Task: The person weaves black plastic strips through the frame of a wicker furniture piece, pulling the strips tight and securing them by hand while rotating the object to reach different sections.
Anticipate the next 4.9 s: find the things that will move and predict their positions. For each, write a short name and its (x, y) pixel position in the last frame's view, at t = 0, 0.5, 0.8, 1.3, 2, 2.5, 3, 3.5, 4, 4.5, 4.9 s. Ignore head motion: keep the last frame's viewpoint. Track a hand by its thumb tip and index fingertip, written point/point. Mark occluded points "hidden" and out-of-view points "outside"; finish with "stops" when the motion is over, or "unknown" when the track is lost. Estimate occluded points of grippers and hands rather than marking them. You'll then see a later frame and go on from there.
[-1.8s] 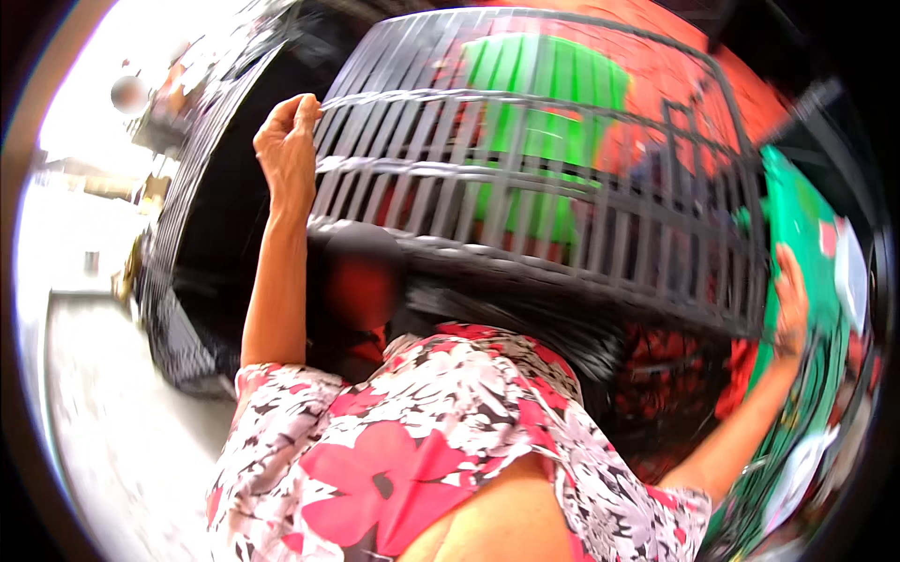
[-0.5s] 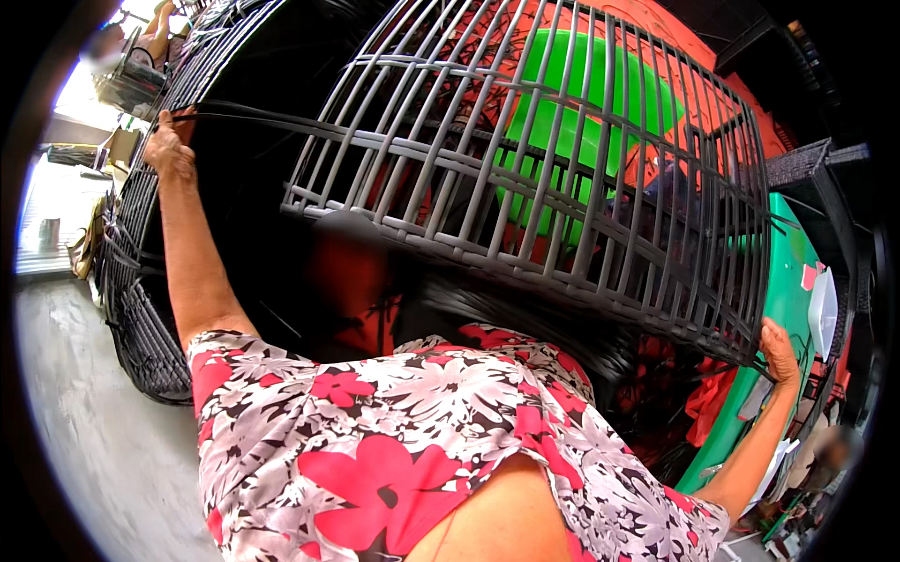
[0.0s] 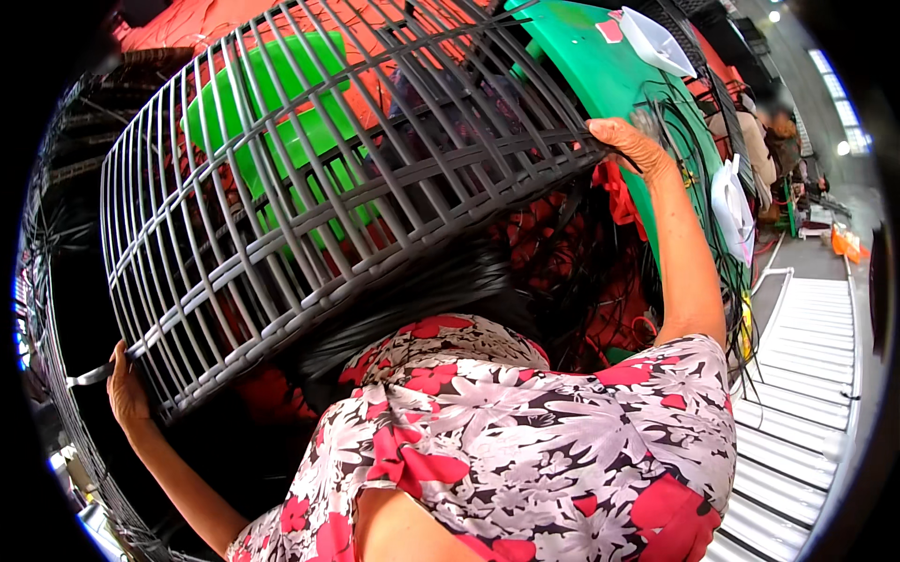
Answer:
black wicker furniture frame: (316, 190) (324, 181) (319, 179) (321, 170) (311, 171) (291, 150) (295, 144) (310, 137) (296, 141) (290, 143) (322, 138)
long black plastic weaving strip: (260, 253) (280, 238) (273, 239) (271, 228) (241, 236) (231, 257) (237, 253) (230, 259) (233, 256) (232, 258) (214, 260)
left hand: (117, 350)/(122, 343) (115, 340)/(126, 360) (115, 343)/(126, 358) (92, 341)/(99, 350) (149, 339)/(159, 328) (125, 338)/(131, 336) (127, 332)/(133, 346) (112, 397)/(124, 399) (125, 340)/(136, 337) (129, 363)/(146, 339) (109, 352)/(121, 361)
right hand: (590, 127)/(577, 140) (594, 199)/(565, 207) (635, 212)/(632, 217) (657, 30)/(649, 6) (579, 93)/(574, 109) (557, 91)/(558, 88) (560, 92)/(560, 78) (560, 96)/(556, 93) (562, 97)/(558, 92) (564, 97)/(560, 92) (574, 93)/(572, 86)

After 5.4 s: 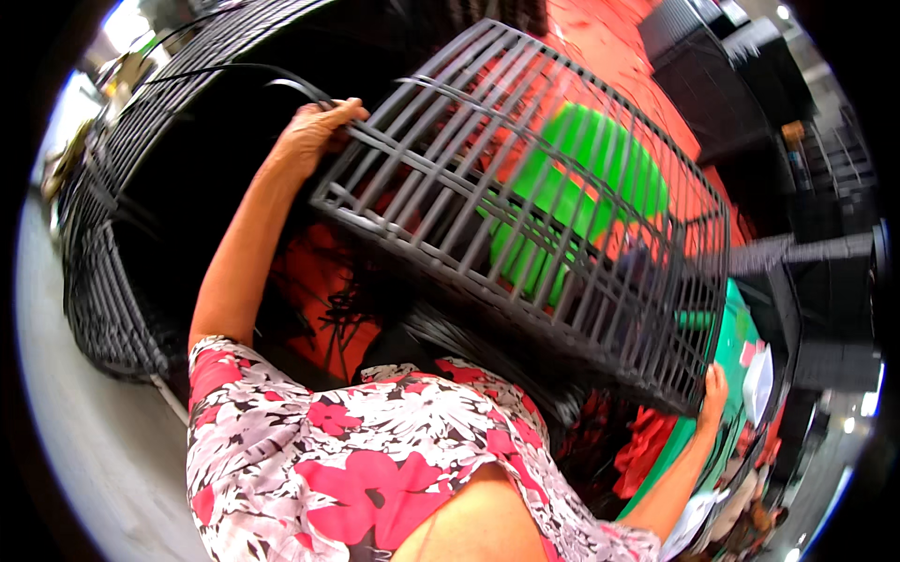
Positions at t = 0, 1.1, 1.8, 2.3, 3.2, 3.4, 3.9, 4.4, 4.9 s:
black wicker furniture frame: (548, 218) (591, 260) (602, 261) (601, 260) (593, 256) (587, 253) (598, 256) (601, 221) (603, 259)
long black plastic weaving strip: (485, 197) (498, 228) (503, 224) (503, 226) (501, 221) (496, 223) (501, 225) (499, 232) (521, 234)
left hand: (360, 99)/(362, 117) (260, 83)/(275, 84) (321, 93)/(330, 104) (318, 103)/(329, 115) (311, 99)/(322, 108) (304, 103)/(318, 106) (310, 100)/(319, 108) (318, 97)/(323, 111) (306, 90)/(310, 97)
right hand: (710, 370)/(709, 363) (706, 367)/(701, 372) (708, 367)/(705, 371) (696, 379)/(698, 368) (688, 381)/(683, 364) (685, 383)/(684, 360) (682, 390)/(682, 365) (687, 377)/(687, 371) (732, 381)/(719, 382)

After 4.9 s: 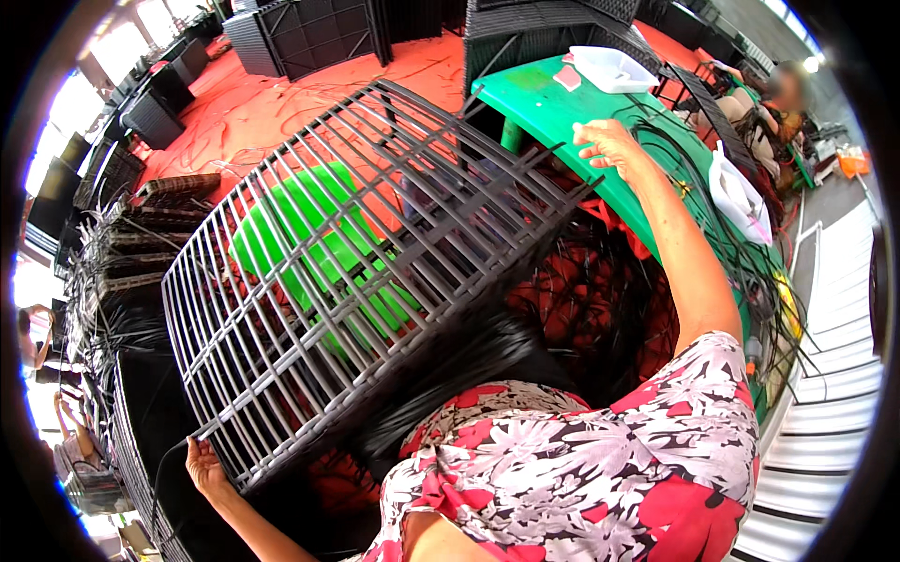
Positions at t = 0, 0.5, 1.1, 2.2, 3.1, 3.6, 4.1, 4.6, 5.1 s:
black wicker furniture frame: (359, 274) (359, 274) (359, 274) (359, 274) (359, 274) (320, 298) (358, 280) stops
long black plastic weaving strip: (345, 312) (345, 317) (344, 317) (345, 320) (342, 327) (326, 321) (361, 321) (335, 266) (330, 259)
left hand: (185, 437)/(191, 436) (189, 438)/(193, 438) (185, 438)/(189, 436) (197, 459)/(197, 450) (191, 499)/(195, 505) (197, 424)/(210, 428) (188, 428)/(194, 427) (175, 405)/(183, 405) (179, 398)/(187, 397)
right hand: (571, 124)/(573, 137) (542, 130)/(554, 117) (551, 134)/(564, 144) (551, 158)/(551, 156) (577, 124)/(585, 110) (538, 143)/(534, 149) (530, 136)/(530, 143) (477, 104)/(487, 110) (478, 109)/(488, 106)

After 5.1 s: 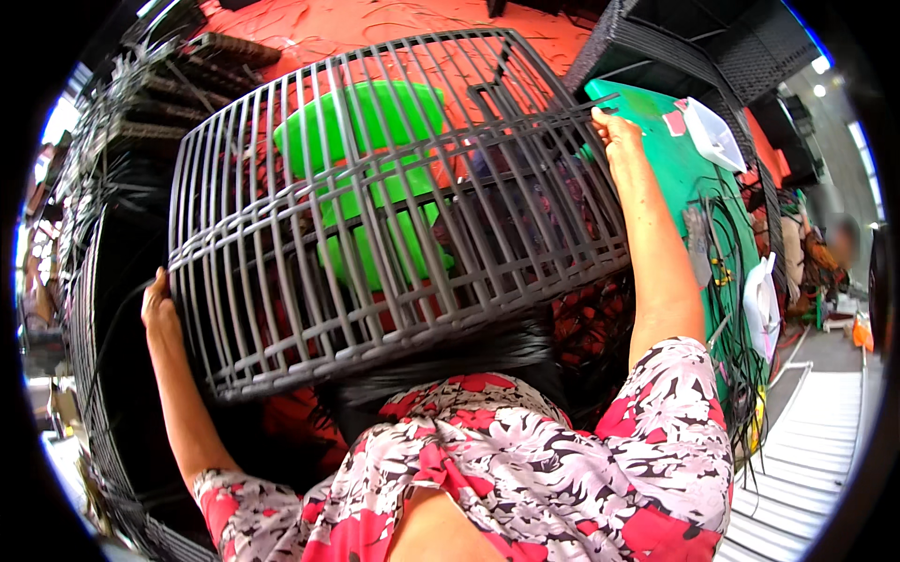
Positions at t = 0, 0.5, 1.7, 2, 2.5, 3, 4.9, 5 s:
black wicker furniture frame: (394, 211) (377, 205) (382, 204) (368, 208) (388, 207) stops
long black plastic weaving strip: (366, 180) (355, 177) (330, 179) (316, 186) (343, 155) stops
left hand: (157, 271)/(165, 273) (305, 211)/(293, 164) (228, 231)/(222, 203) (215, 257)/(204, 230) (334, 298)/(309, 243) (388, 342)/(388, 297) (468, 366)/(483, 351) (466, 363)/(482, 347)
right hand: (586, 108)/(595, 110) (469, 149)/(449, 114) (534, 117)/(516, 92) (339, 168)/(331, 144) (409, 290)/(380, 233) (454, 328)/(434, 278) (493, 332)/(491, 317) (493, 333)/(491, 318)

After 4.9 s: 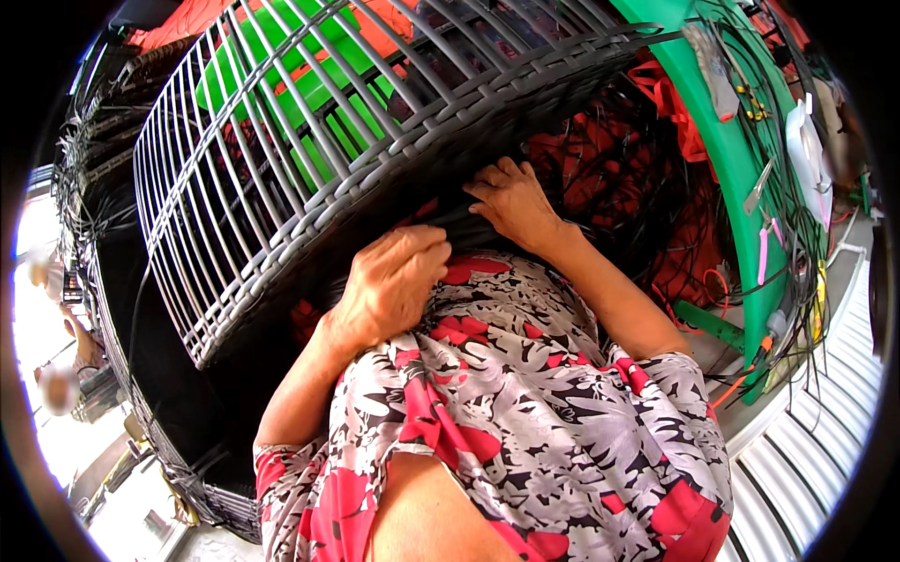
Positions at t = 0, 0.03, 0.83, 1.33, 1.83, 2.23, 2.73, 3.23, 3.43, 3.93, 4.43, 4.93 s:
small bunch of black plastic strips: (457, 225) (457, 223) (508, 209) (507, 155) (501, 132) (484, 221) (398, 82) (390, 167) (411, 182) (436, 156) (402, 158) (300, 159)
left hand: (434, 266)/(442, 246) (432, 261)/(443, 240) (445, 226)/(449, 235) (439, 190)/(451, 180) (366, 45)/(447, 16) (510, 182)/(556, 219) (601, 251)/(602, 242) (310, 131)/(338, 109) (381, 149)/(429, 137) (441, 154)/(489, 154) (426, 160)/(456, 160) (266, 162)/(285, 167)
right hand: (481, 210)/(474, 193) (481, 211)/(474, 193) (558, 160)/(565, 179) (568, 162)/(578, 151) (627, 212)/(634, 199) (630, 196)/(581, 157) (323, 120)/(334, 141) (478, 220)/(480, 240) (427, 75)/(440, 73) (365, 95)/(363, 92) (342, 150)/(363, 137) (323, 164)/(336, 168)

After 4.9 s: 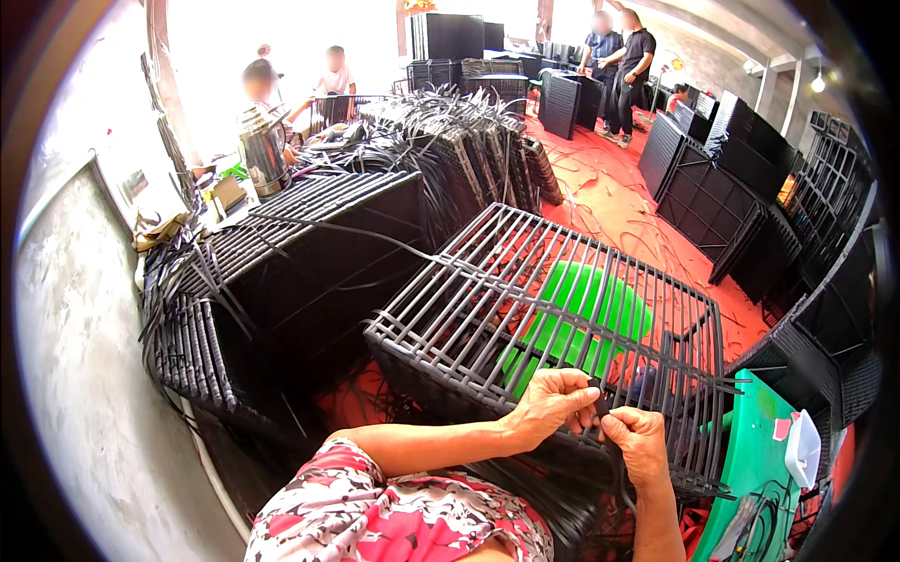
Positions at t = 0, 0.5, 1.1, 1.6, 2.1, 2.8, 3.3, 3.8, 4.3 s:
small bunch of black plastic strips: (600, 407) (603, 419) (597, 443) (621, 475) (757, 478) (732, 438) (722, 436) (722, 437) (714, 431)
left hand: (596, 391)/(595, 402) (594, 413)/(601, 403) (585, 444)/(585, 447) (620, 467)/(617, 470) (686, 438)/(699, 432) (710, 414)/(720, 416) (711, 410)/(720, 414) (711, 410)/(723, 414) (714, 418)/(714, 411)
right hand: (602, 420)/(598, 426) (611, 428)/(608, 425) (605, 452)/(606, 442) (626, 482)/(624, 486) (760, 487)/(754, 496) (738, 443)/(735, 455) (727, 443)/(724, 454) (726, 443)/(722, 452) (714, 438)/(711, 448)

